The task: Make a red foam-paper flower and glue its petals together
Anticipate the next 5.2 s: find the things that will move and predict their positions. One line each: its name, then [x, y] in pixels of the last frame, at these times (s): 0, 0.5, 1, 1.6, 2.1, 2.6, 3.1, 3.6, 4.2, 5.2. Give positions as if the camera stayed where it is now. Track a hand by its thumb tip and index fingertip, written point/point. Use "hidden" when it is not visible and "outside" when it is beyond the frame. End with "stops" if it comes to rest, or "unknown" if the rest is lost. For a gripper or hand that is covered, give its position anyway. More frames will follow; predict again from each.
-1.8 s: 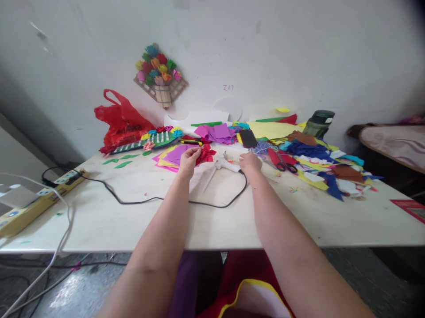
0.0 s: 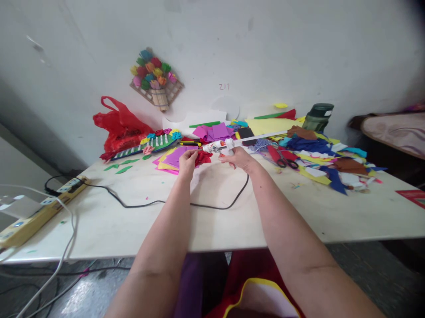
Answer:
white hot glue gun: [221, 146] [220, 148] [218, 149] [214, 150] [222, 140] [227, 148] [219, 160] [223, 161] [220, 163] [220, 163]
thin wooden stick: [268, 181] [268, 181] [268, 181] [268, 181] [268, 181] [268, 181] [268, 181] [258, 181] [247, 180] [225, 156]
right hand: [218, 159]/[222, 159] [217, 159]/[221, 160] [217, 159]/[218, 156] [214, 157]/[217, 154] [219, 151]/[221, 152] [229, 155]/[230, 151] [224, 164]/[223, 157] [231, 158]/[236, 162] [242, 171]/[242, 169] [224, 157]/[227, 162]

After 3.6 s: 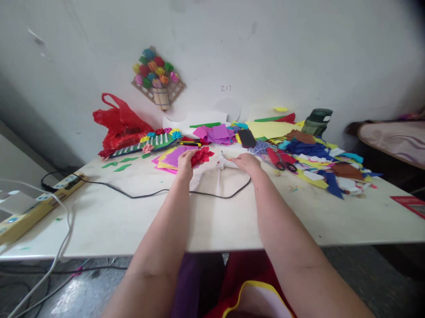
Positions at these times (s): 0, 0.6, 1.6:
thin wooden stick: [258, 183] [249, 181] [230, 156]
right hand: [231, 159]/[235, 164] [242, 173]/[241, 170] [224, 159]/[227, 163]

